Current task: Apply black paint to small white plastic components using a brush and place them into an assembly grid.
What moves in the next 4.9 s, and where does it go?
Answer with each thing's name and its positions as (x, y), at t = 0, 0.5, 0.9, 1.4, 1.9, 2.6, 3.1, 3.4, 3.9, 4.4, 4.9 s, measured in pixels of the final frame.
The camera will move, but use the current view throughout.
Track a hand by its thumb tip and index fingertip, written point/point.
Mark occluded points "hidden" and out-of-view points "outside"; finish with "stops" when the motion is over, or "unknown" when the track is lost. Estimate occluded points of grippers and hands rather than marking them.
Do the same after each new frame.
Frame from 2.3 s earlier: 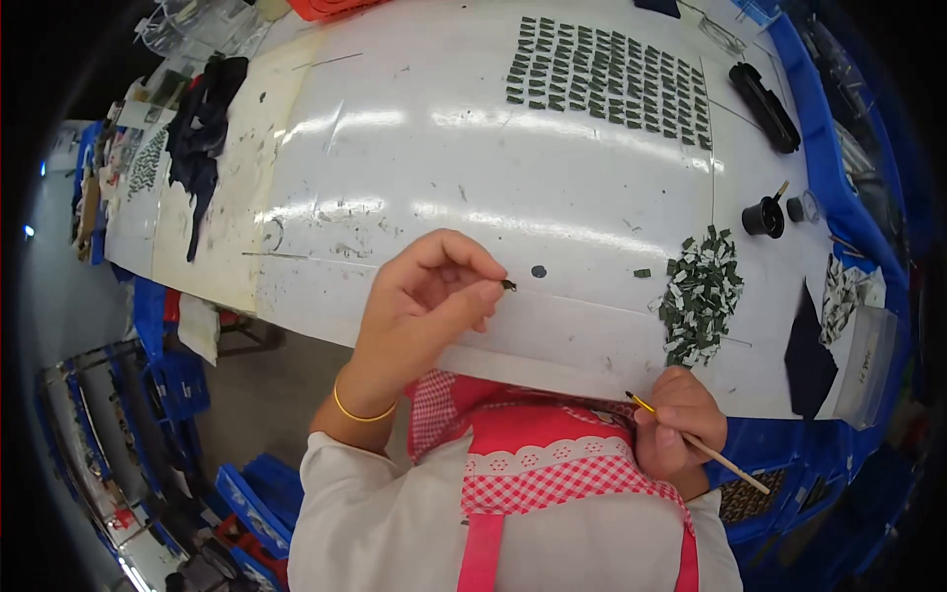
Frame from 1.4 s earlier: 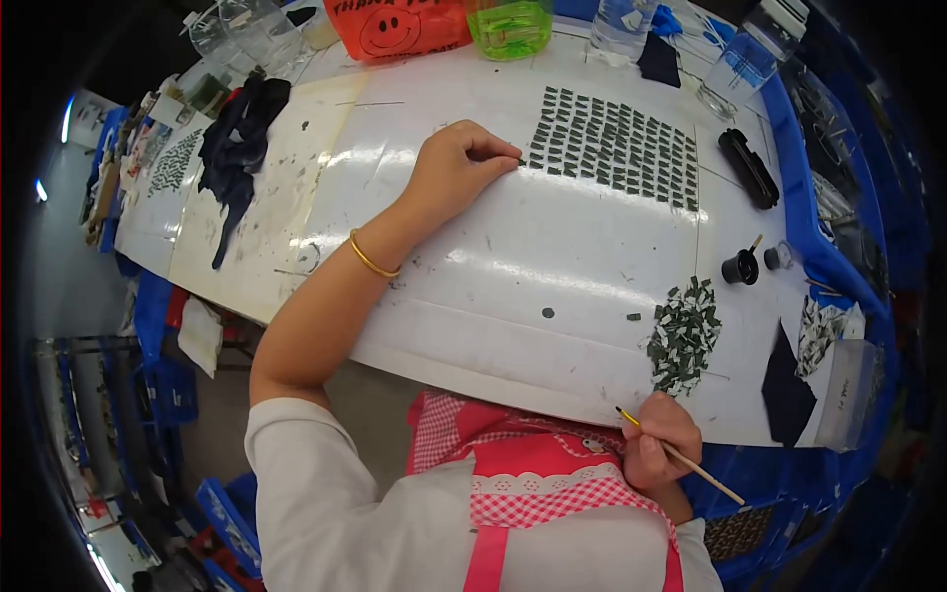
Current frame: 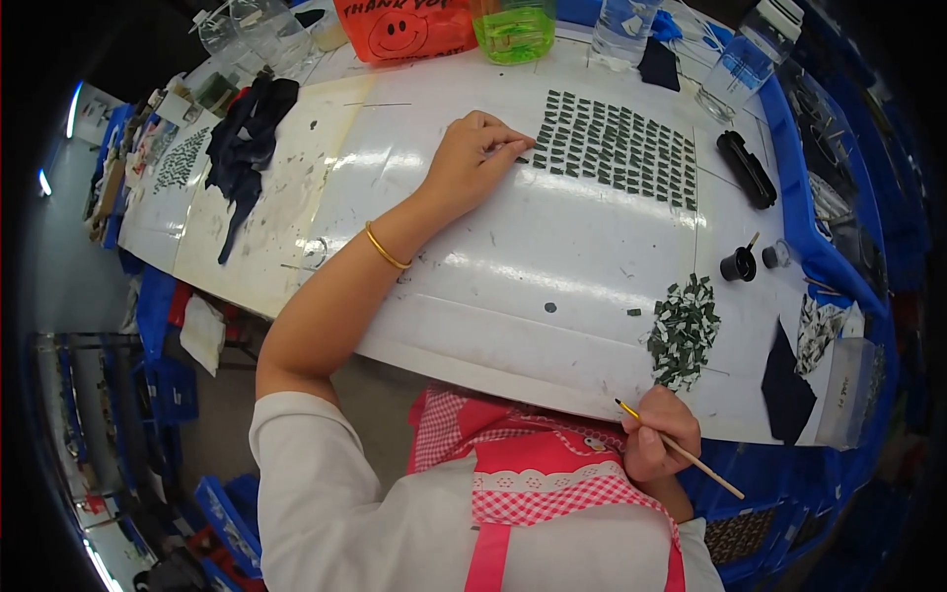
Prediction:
thin wooden paintbrush: (679, 448) (679, 449) (679, 449) (678, 449) (677, 449) (676, 449) (680, 447) (680, 445) (680, 425) (679, 431) (847, 422)
small dark and white plastic component: (633, 312) (633, 312) (633, 312) (633, 312) (633, 312) (633, 312) (635, 310) (620, 322) (593, 344) (563, 368) (560, 368)
left hand: (520, 146)/(530, 147) (516, 144)/(526, 141) (529, 148)/(543, 148) (523, 143)/(538, 147) (519, 143)/(531, 147) (504, 128)/(518, 124) (622, 319)/(627, 311) (620, 310)/(631, 301) (558, 335)/(576, 331) (551, 365)/(561, 353) (547, 373)/(554, 364)

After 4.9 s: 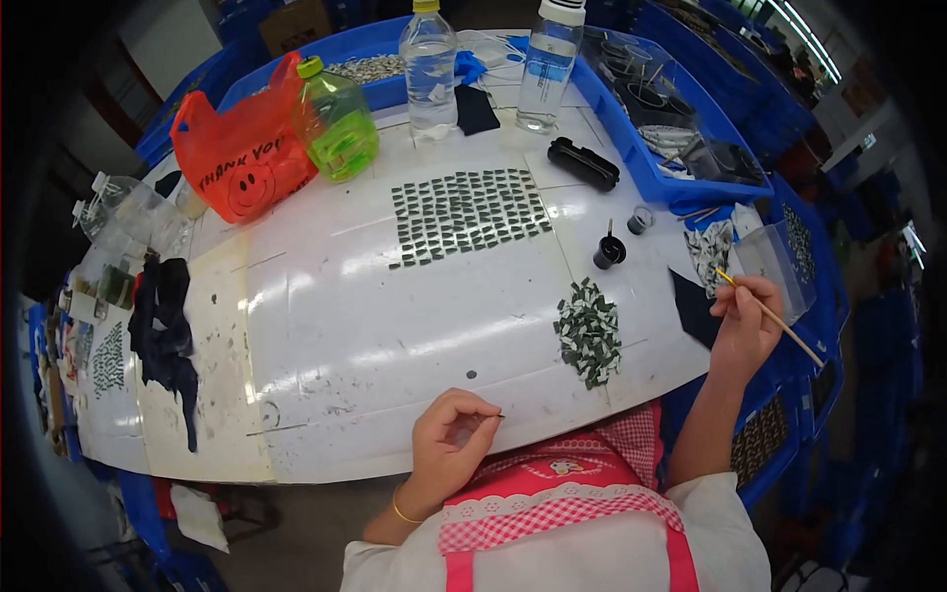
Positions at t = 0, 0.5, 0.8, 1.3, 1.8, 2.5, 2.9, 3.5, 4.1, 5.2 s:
thin wooden paintbrush: (768, 312) (675, 359) (617, 416) (608, 433) stops
small dark and white plastic component: (502, 416) (512, 403) (544, 405) (552, 410) (550, 411) (550, 410) (550, 412) (553, 413) stops
left hand: (495, 424)/(496, 415) (502, 411)/(500, 395) (526, 418)/(528, 402) (527, 431)/(534, 414) (529, 429)/(535, 414) (530, 429)/(537, 414) (529, 427)/(534, 416) (528, 431)/(534, 418) (537, 430)/(536, 424) (533, 432)/(535, 426)
right hand: (735, 288)/(730, 277) (657, 351)/(651, 337) (591, 422)/(585, 411) (588, 435)/(580, 426) stops

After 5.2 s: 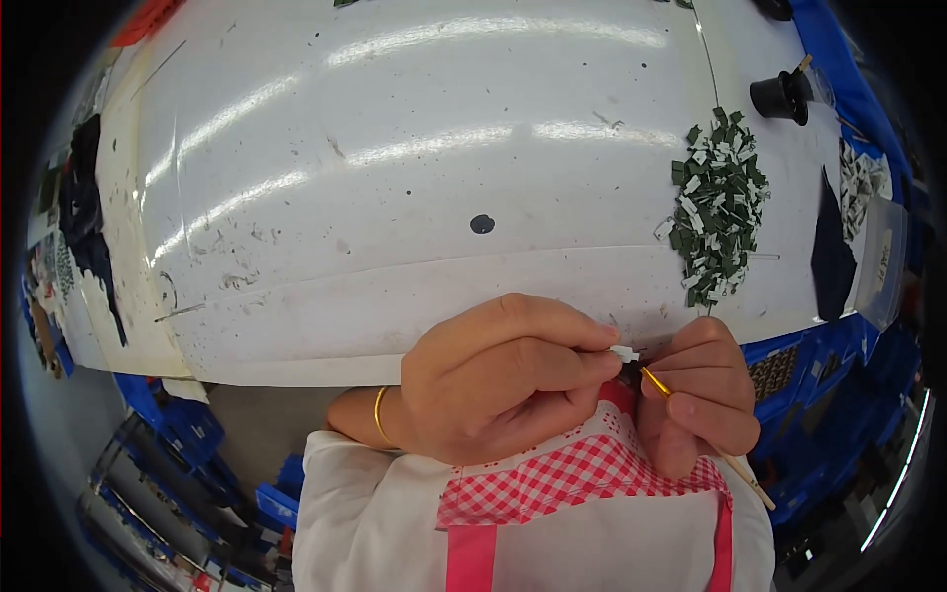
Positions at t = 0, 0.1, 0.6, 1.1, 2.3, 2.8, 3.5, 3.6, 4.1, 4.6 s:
thin wooden paintbrush: (707, 434) (707, 434) (718, 427) (722, 423) (713, 426) (724, 416) (706, 427) (704, 426) (703, 426) (903, 356)
small dark and white plastic component: (626, 354) (625, 354) (627, 358) (618, 359) hidden (622, 362) (619, 357) (617, 357) (616, 356) (616, 337)
left hand: (577, 363)/(591, 375) (575, 362)/(593, 376) (583, 367)/(604, 352) (577, 352)/(604, 345) unknown
right hand: (667, 422)/(672, 413) (667, 423)/(673, 414) (672, 417)/(685, 410) (671, 411)/(683, 407) (666, 410)/(671, 407) (690, 406)/(695, 399) (657, 404)/(660, 397) (648, 403)/(652, 396) (648, 399)/(650, 389) (892, 316)/(896, 280)

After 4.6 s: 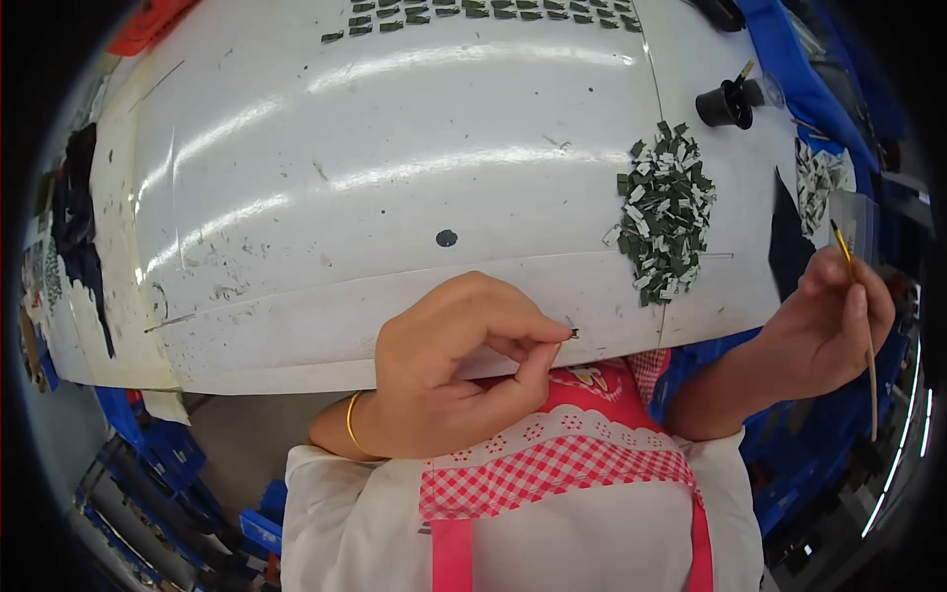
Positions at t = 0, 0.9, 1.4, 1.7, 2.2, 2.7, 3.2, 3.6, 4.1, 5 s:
thin wooden paintbrush: (864, 326) (824, 148) (868, 304) (676, 407) (659, 417) (663, 409) (671, 410) (664, 410) (663, 410) (660, 403)
small dark and white plastic component: (571, 333) (567, 327) (571, 324) (574, 323) (582, 330) (585, 330) (585, 330) (581, 333) (581, 333) (548, 364)
right hand: (848, 291)/(847, 256) (763, 123)/(752, 113) (827, 249)/(823, 224) (636, 390)/(638, 384) (607, 384)/(605, 376) (610, 381)/(609, 372) (622, 391)/(626, 380) (633, 393)/(634, 383) (618, 388)/(616, 380) (614, 407)/(619, 399)

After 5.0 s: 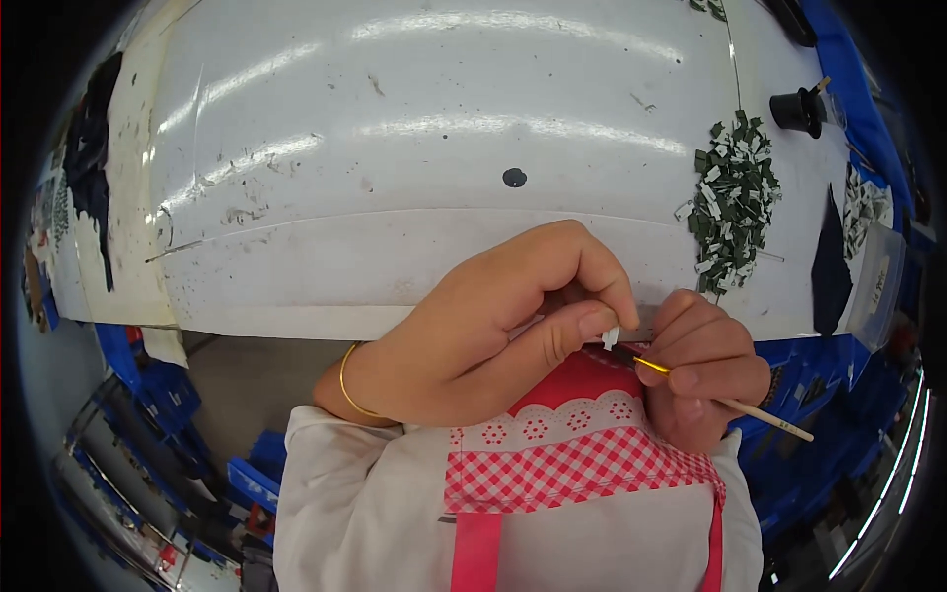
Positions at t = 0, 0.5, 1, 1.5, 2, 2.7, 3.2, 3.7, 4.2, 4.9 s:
thin wooden paintbrush: (721, 398) (715, 402) (714, 402) (729, 396) (745, 398) (755, 391) (751, 387) stops
small dark and white plastic component: (610, 337) (610, 336) (611, 337) (618, 317) (621, 308) outside outside outside outside outside
left hand: (596, 323)/(613, 322) (600, 324)/(617, 322) (601, 321)/(619, 321) (593, 309)/(611, 303) (591, 312)/(608, 299) outside outside outside outside (679, 173)/(677, 162)
right hand: (671, 396)/(679, 387) (657, 390)/(667, 385) (658, 388)/(664, 382) (682, 388)/(688, 380) (701, 377)/(706, 369) (711, 358)/(719, 351) (704, 349)/(711, 342) unknown

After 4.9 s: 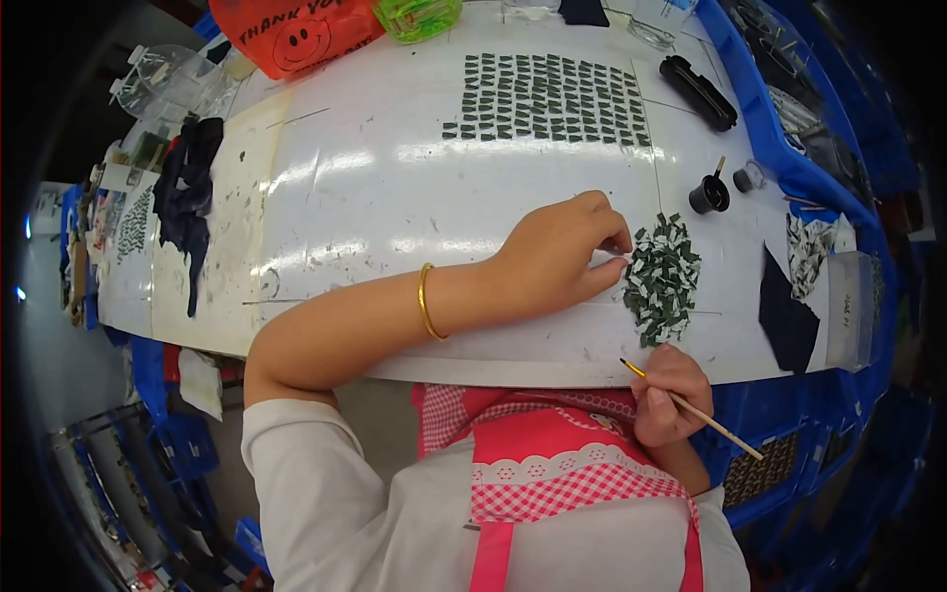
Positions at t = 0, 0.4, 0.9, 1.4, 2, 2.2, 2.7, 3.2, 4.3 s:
thin wooden paintbrush: (691, 408) (689, 406) (847, 302) (781, 201) (776, 201) (778, 202) (750, 369) (661, 411) (650, 413)
small dark and white plastic component: (627, 258) (624, 267) (579, 295) (525, 327) (536, 333) (532, 335) (543, 340) (594, 357) (593, 359)
left hand: (616, 268)/(614, 261) (611, 267)/(610, 262) (535, 338)/(538, 324) (518, 328)/(518, 314) (525, 347)/(523, 329) (522, 348)/(520, 328) (534, 349)/(528, 328) (565, 371)/(575, 360) (566, 372)/(579, 363)
right hand: (649, 386)/(650, 379) (648, 383)/(649, 376) (818, 268)/(814, 252) (737, 202)/(729, 198) (732, 202)/(725, 201) (735, 204)/(728, 201) (729, 361)/(723, 347) (627, 400)/(628, 388) (628, 402)/(622, 389)

